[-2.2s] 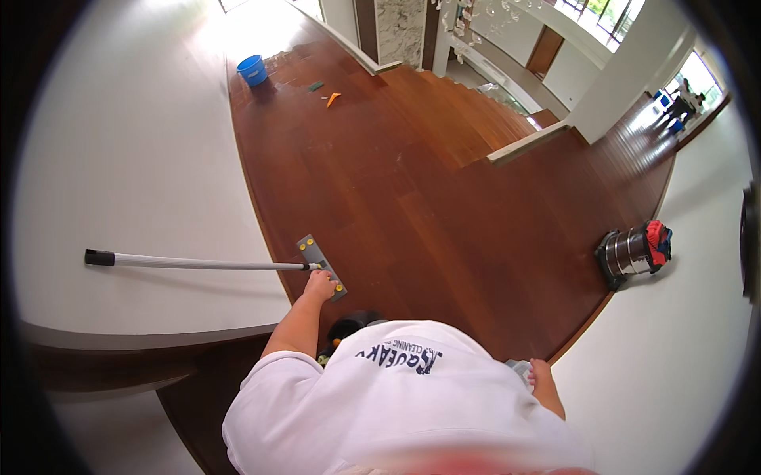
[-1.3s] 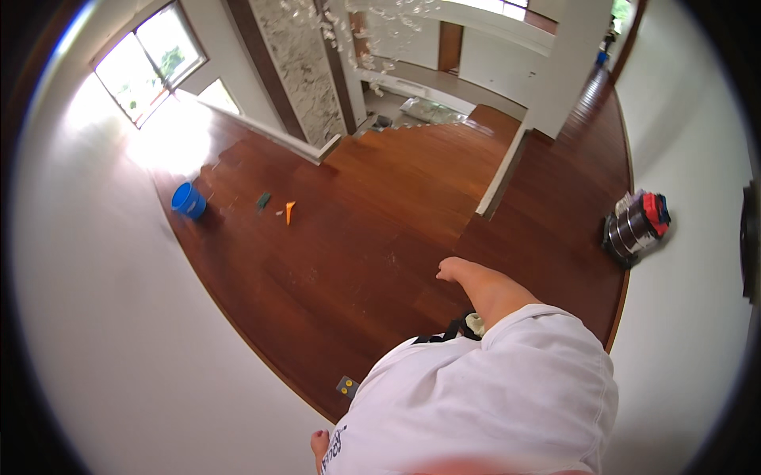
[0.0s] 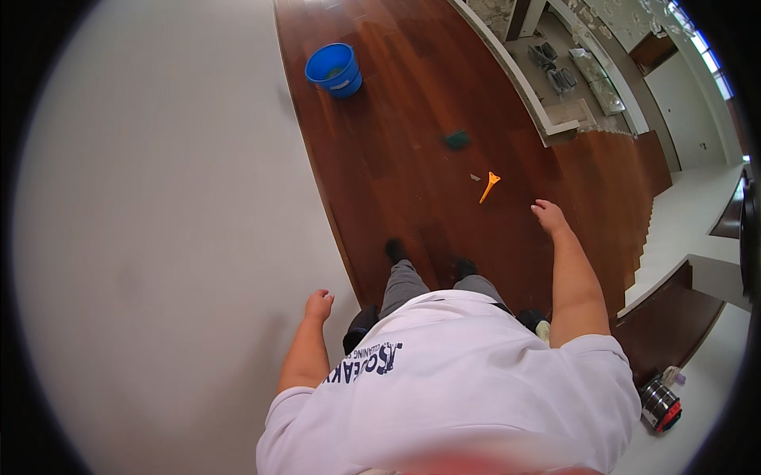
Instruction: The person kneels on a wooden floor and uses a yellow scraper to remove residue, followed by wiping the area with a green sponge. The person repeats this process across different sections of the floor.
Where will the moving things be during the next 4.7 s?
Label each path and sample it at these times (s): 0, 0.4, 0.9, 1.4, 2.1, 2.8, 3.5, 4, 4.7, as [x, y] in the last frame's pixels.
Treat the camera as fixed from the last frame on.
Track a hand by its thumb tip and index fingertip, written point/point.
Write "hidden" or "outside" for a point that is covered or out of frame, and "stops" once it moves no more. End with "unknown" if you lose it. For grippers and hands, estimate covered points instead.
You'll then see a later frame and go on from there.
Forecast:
yellow scraper: [490, 186] [490, 186] [490, 186] [490, 186] [490, 186] [490, 186] [472, 173] [468, 173] [470, 150]
small gray scraper blade: [474, 177] [474, 177] [474, 177] [474, 177] [474, 177] [474, 177] hidden hidden [460, 151]
left hand: [333, 296]/[326, 292] [341, 212]/[337, 209] [333, 234]/[331, 235] [325, 226]/[325, 226] [299, 205]/[297, 208] [429, 128]/[431, 124] [415, 157]/[417, 155] unknown
right hand: [532, 207]/[537, 201] [471, 248]/[479, 243] [486, 155]/[493, 148] [501, 213]/[509, 206] [482, 155]/[485, 151] [483, 215]/[488, 217] [474, 186]/[476, 185] [473, 184]/[473, 184] [461, 158]/[462, 158]

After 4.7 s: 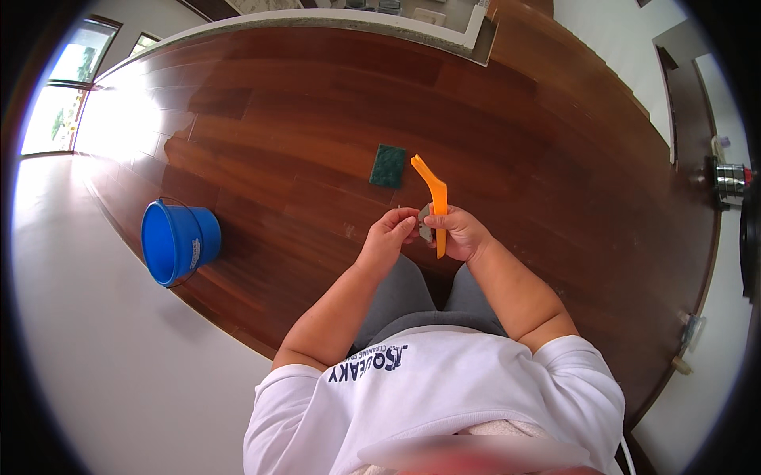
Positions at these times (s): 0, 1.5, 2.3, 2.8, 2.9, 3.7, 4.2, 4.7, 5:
yellow scraper: [439, 199] [449, 352] [443, 296] [478, 235] [479, 227] [497, 184] [493, 198] [493, 214] [497, 208]
small gray scraper blade: [424, 222] [408, 358] [410, 270] [466, 203] [472, 195] [498, 162] [494, 175] [493, 193] [498, 188]
left hand: [411, 224]/[414, 212] [407, 300]/[415, 208] [409, 253]/[387, 185] [389, 215]/[381, 189] [398, 205]/[395, 179] [318, 204]/[298, 215] unknown
right hand: [429, 219]/[430, 214] [477, 305]/[453, 342] [468, 271]/[448, 299] [473, 247]/[481, 241] [476, 239]/[489, 225] [493, 205]/[508, 185] [492, 215]/[505, 195] [490, 238]/[503, 216] [494, 227]/[507, 208]

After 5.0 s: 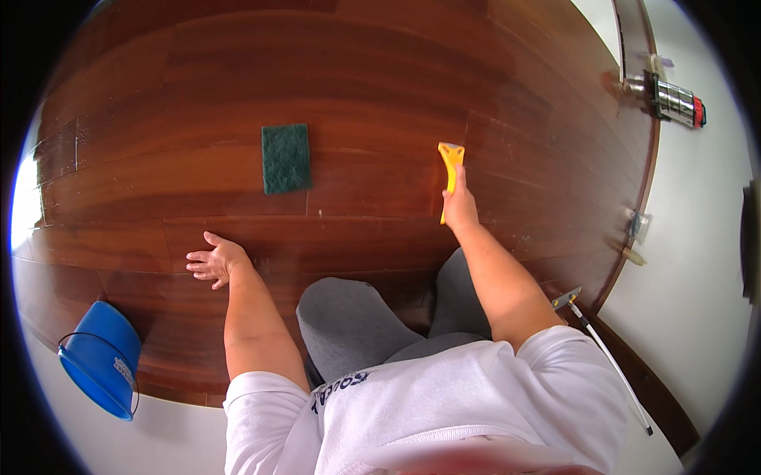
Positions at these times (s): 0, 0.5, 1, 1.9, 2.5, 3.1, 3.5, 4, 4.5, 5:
yellow scraper: [452, 172] [451, 169] [457, 168] [458, 179] [459, 169] [449, 168] [427, 159] [423, 161] [423, 162] [436, 145]
right hand: [445, 190]/[459, 163] [448, 188]/[460, 158] [452, 189]/[463, 160] [454, 198]/[466, 170] [454, 188]/[464, 160] [444, 185]/[455, 155] [421, 175]/[437, 144] [417, 178]/[432, 144] [418, 179]/[431, 144] [429, 164]/[446, 142]

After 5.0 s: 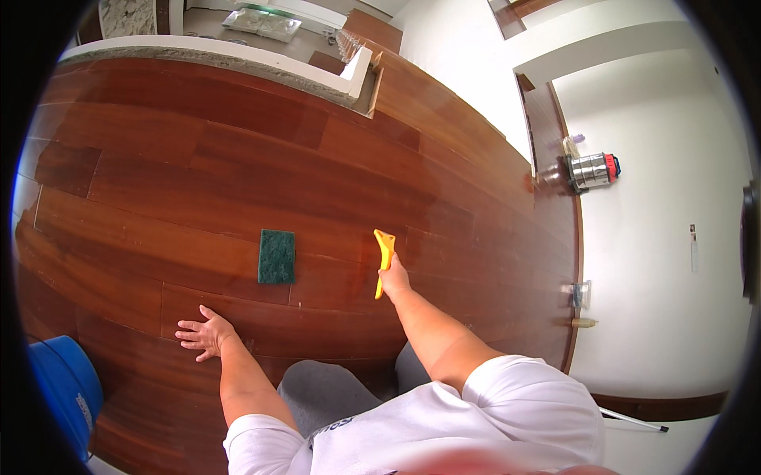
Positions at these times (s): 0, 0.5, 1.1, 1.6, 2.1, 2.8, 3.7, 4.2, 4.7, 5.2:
yellow scraper: [385, 256] [388, 272] [386, 251] [394, 248] [391, 269] [396, 256] [394, 252] [376, 278] [356, 265] [327, 260]
small gray scraper blade: hidden hidden hidden hidden hidden hidden hidden [370, 255] [351, 240] [322, 235]
right hand: [380, 272]/[393, 254] [384, 285]/[391, 271] [380, 266]/[396, 249] [389, 266]/[404, 247] [390, 282]/[402, 262] [394, 273]/[407, 254] [392, 265]/[404, 246] [375, 288]/[387, 266] [352, 278]/[367, 254] [321, 278]/[336, 251]

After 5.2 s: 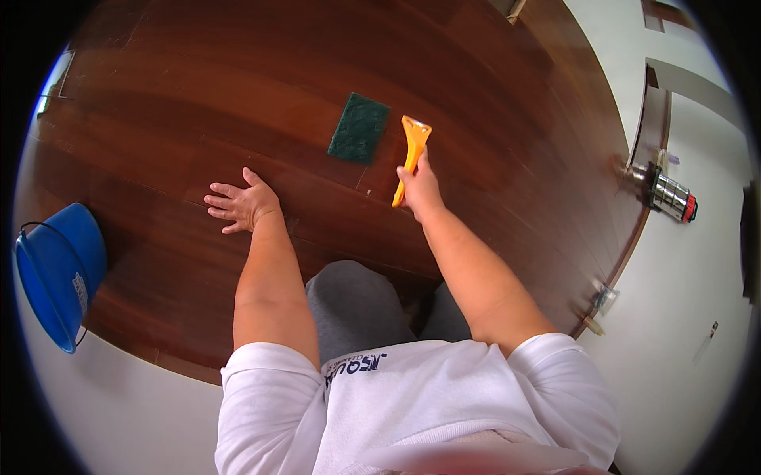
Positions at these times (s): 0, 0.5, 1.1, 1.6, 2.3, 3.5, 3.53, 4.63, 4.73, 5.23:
yellow scraper: [413, 152] [390, 116] [340, 157] [386, 94] [495, 261] [469, 264] [469, 265] [471, 289] stops
green scouring sponge: [359, 128] [359, 128] [359, 128] [359, 128] [359, 128] [164, 101] [162, 102] [369, 139] [431, 165] [387, 184]
small gray scraper blade: [417, 122] [397, 86] [340, 120] [399, 67] [496, 232] [463, 237] [461, 237] hidden hidden hidden
right hand: [400, 169]/[426, 146] [373, 136]/[401, 112] [328, 171]/[356, 142] [367, 108]/[397, 87] [485, 279]/[499, 258] [466, 288]/[477, 263] [465, 288]/[476, 264] [462, 302]/[465, 289] stops

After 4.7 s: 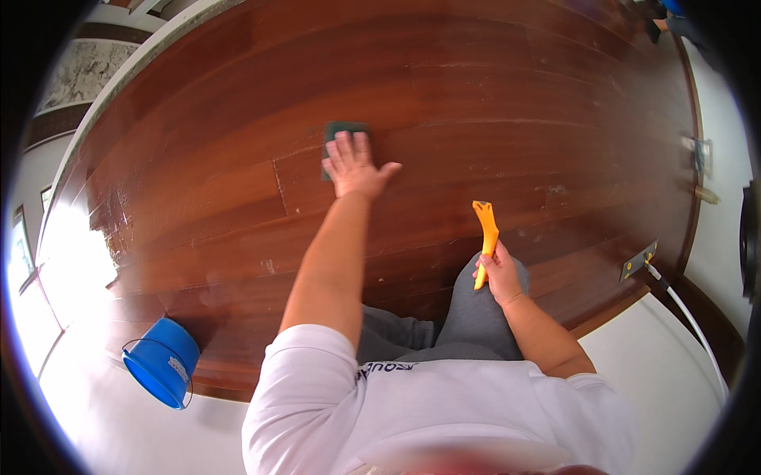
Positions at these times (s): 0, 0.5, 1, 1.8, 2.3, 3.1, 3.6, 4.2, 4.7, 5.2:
yellow scraper: [489, 236] [490, 231] [460, 204] [451, 205] [448, 148] [445, 263] [434, 266] [426, 190] [414, 161] [433, 154]
green scouring sponge: [345, 146] [323, 188] [242, 235] [242, 235] [240, 235] [245, 235] [246, 237] [244, 235] [244, 235] hidden
small gray scraper blade: hidden hidden [451, 177] [444, 182] [440, 126] [435, 241] hidden hidden [408, 140] [424, 128]
left hand: [393, 164]/[354, 133] [355, 220]/[331, 185] [268, 216]/[238, 224] [268, 213]/[239, 222] [269, 211]/[240, 220] [267, 241]/[240, 237] [273, 242]/[242, 235] [261, 250]/[235, 252] [246, 237]/[234, 262] unknown
right hand: [482, 256]/[485, 237] [482, 252]/[485, 232] [459, 230]/[471, 201] [451, 221]/[461, 187] [449, 182]/[459, 149] [447, 290]/[453, 258] [439, 286]/[444, 253] [430, 214]/[436, 185] [417, 190]/[424, 160] [434, 182]/[444, 151]

